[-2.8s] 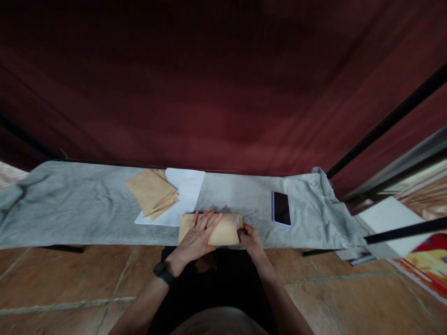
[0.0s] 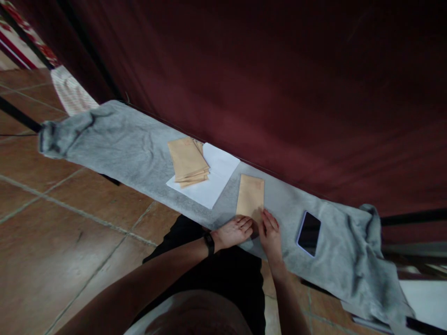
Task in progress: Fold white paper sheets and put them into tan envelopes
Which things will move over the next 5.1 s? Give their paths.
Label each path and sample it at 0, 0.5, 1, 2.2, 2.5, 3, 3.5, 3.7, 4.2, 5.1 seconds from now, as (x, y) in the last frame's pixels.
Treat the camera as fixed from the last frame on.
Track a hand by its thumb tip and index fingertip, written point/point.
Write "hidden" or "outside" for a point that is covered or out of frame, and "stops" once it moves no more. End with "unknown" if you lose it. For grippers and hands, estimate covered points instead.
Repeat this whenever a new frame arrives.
left hand: (246, 233)/(251, 230) (243, 233)/(250, 231) (244, 231)/(252, 228) (243, 231)/(247, 227) (242, 230)/(249, 228) (237, 227)/(247, 223) (239, 229)/(248, 223) (245, 224)/(253, 217) (265, 198)/(266, 187) (238, 221)/(241, 206)
right hand: (261, 224)/(259, 213) (252, 209)/(251, 197) (247, 192)/(247, 181) (248, 226)/(244, 213) (250, 231)/(247, 221) (252, 230)/(246, 227) (252, 232)/(246, 224) stops

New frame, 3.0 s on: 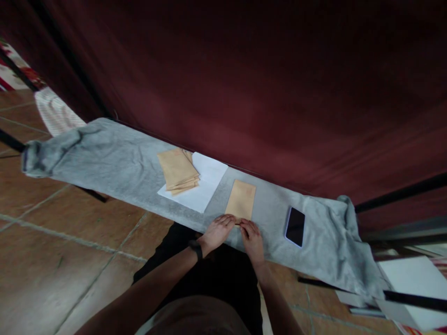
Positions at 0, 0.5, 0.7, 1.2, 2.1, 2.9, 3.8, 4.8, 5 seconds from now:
tan envelope: (240, 202) (240, 201) (241, 201) (240, 204) (241, 202) (256, 195) (244, 202) (244, 205) (243, 206)
left hand: (229, 228)/(237, 223) (230, 229)/(238, 223) (236, 224)/(243, 217) (253, 199)/(254, 189) (229, 222)/(231, 208) (245, 213)/(239, 202) (232, 217)/(235, 209) (243, 241)/(251, 229) (243, 242)/(250, 230)
right hand: (242, 229)/(237, 227) (243, 231)/(237, 224) (241, 234)/(236, 223) (241, 233)/(236, 221) (242, 233)/(236, 222) (255, 215)/(248, 210) (239, 216)/(239, 206) (241, 194)/(241, 185) (239, 195)/(238, 187)

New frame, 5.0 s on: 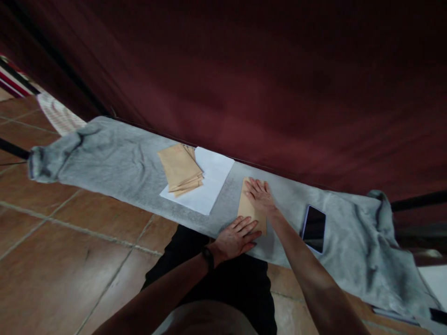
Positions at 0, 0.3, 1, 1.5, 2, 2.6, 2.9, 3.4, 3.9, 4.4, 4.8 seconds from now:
tan envelope: (253, 206) (250, 204) (253, 206) (256, 208) (264, 212) (277, 219) (277, 221) (280, 223) (333, 230) (321, 231) (317, 230)
left hand: (254, 247)/(261, 234) (254, 248)/(261, 235) (254, 248)/(260, 236) (254, 248)/(261, 234) (253, 248)/(259, 236) (244, 245)/(253, 237) (242, 244)/(253, 236) (241, 244)/(254, 236) (243, 246)/(255, 236) (243, 245)/(256, 237) (236, 235)/(243, 223)
right hand: (248, 194)/(246, 183) (244, 201)/(240, 191) (246, 206)/(242, 196) (250, 194)/(256, 184) (255, 210)/(258, 198) (258, 241)/(261, 227) (267, 232)/(266, 228) (265, 230)/(264, 229) (294, 235)/(291, 237) (297, 242)/(298, 237) (278, 234)/(277, 224)

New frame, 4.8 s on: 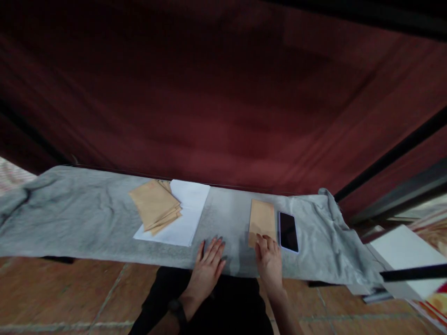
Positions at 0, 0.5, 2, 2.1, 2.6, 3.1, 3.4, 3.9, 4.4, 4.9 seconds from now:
white paper sheet: (184, 213) (180, 214) (174, 221) (179, 225) (216, 255) (224, 257) (216, 261) (215, 238) stops
left hand: (221, 259)/(226, 244) (188, 241)/(196, 226) (187, 239)/(192, 239) (195, 245)/(201, 243) (183, 232)/(181, 228) (184, 223)/(188, 222) (189, 230)/(193, 230) (191, 227)/(189, 225) (209, 234)/(207, 220) (206, 240)/(200, 224)
right hand: (259, 246)/(257, 237) (244, 243)/(242, 235) (199, 217)/(198, 220) (202, 219)/(200, 221) (227, 228)/(225, 227) (226, 229)/(218, 225) (227, 224)/(220, 221) (230, 210)/(224, 206) (211, 240)/(209, 226) (223, 238)/(227, 224)

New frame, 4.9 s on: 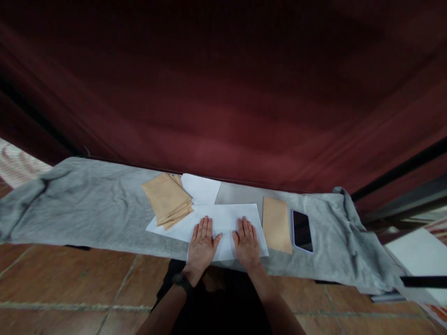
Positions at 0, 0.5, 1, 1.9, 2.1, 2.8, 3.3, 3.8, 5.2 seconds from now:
white paper sheet: (226, 232) (225, 232) (226, 232) (225, 232) (226, 232) (229, 232) (235, 220) (238, 227) (238, 226)
left hand: (219, 235)/(212, 220) (210, 237)/(204, 222) (236, 241)/(231, 224) (199, 249)/(194, 233) (196, 255)/(189, 241) (198, 243)/(193, 233) (211, 227)/(207, 223) (231, 240)/(228, 226) (243, 225)/(240, 212)
right hand: (235, 234)/(239, 221) (241, 237)/(247, 223) (241, 237)/(246, 223) (241, 219)/(239, 208) (238, 211)/(235, 202) (252, 210)/(253, 214) (256, 226)/(255, 230) (262, 240)/(260, 233) (258, 226)/(256, 217)

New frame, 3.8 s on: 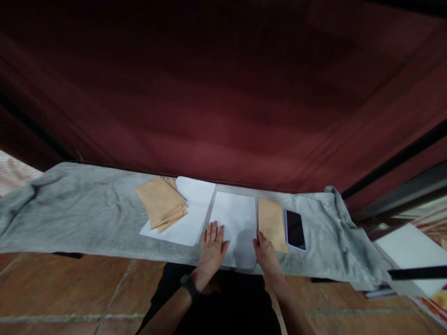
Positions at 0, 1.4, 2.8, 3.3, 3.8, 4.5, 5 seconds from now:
left hand: (225, 241)/(223, 228) (237, 227)/(235, 213) (228, 222)/(228, 210) (225, 238)/(224, 222) (225, 261)/(225, 240) (210, 261)/(218, 257) (210, 223)/(205, 210)
right hand: (256, 240)/(254, 234) (252, 226)/(250, 218) (233, 217)/(234, 207) (239, 227)/(241, 214) (241, 252)/(242, 236) (264, 269)/(252, 246) (250, 231)/(249, 229)

